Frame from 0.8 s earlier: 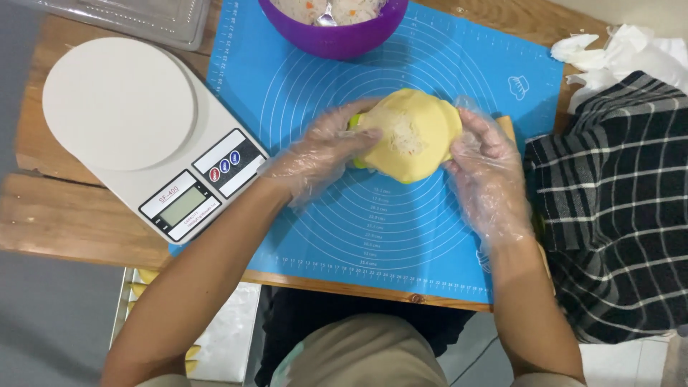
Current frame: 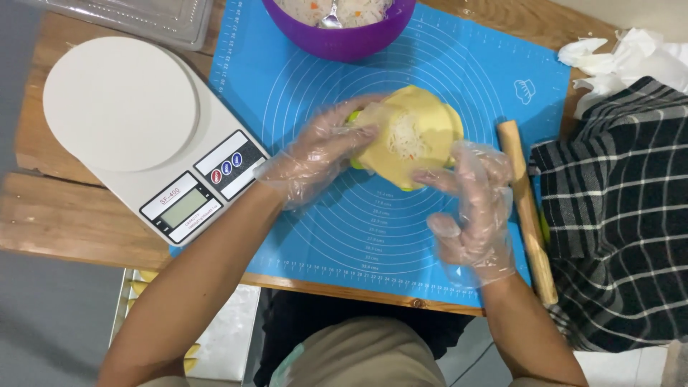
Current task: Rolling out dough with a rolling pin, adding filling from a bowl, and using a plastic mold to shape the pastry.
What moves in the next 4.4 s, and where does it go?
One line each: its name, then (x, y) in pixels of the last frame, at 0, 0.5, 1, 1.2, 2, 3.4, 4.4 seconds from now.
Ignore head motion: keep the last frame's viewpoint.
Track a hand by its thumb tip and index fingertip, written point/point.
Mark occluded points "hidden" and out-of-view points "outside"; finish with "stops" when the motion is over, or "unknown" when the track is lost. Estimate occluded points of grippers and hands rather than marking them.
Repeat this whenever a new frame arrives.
lime green plastic pastry mold: (406, 141) (406, 142) (410, 142) (413, 142) (413, 138) (424, 173) (438, 152)
yellow dough wrapper with filling: (406, 137) (408, 139) (412, 140) (415, 140) (407, 137) (418, 168) (428, 156)
left hand: (380, 131)/(391, 98) (380, 129)/(394, 98) (386, 124)/(402, 103) (388, 125)/(406, 107) (405, 136)/(410, 101) (447, 184)/(413, 155) (448, 189)/(429, 144)
right hand: (436, 227)/(458, 144) (491, 165)/(510, 111) (458, 159)/(481, 113) (454, 158)/(483, 112) (434, 167)/(454, 133) (490, 121)/(420, 137) (498, 106)/(444, 131)

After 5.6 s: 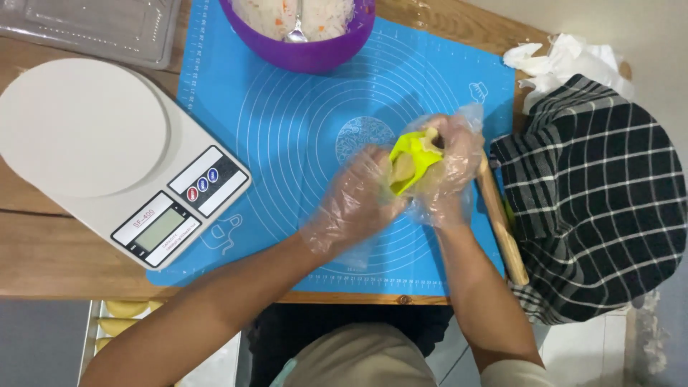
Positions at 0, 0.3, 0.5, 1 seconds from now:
left hand: (408, 188)/(402, 163) (409, 185)/(400, 147) (411, 190)/(406, 151) (410, 191)/(410, 153)
right hand: (444, 122)/(411, 138) (480, 109)/(431, 109) (442, 139)/(443, 112) (415, 148)/(424, 133)

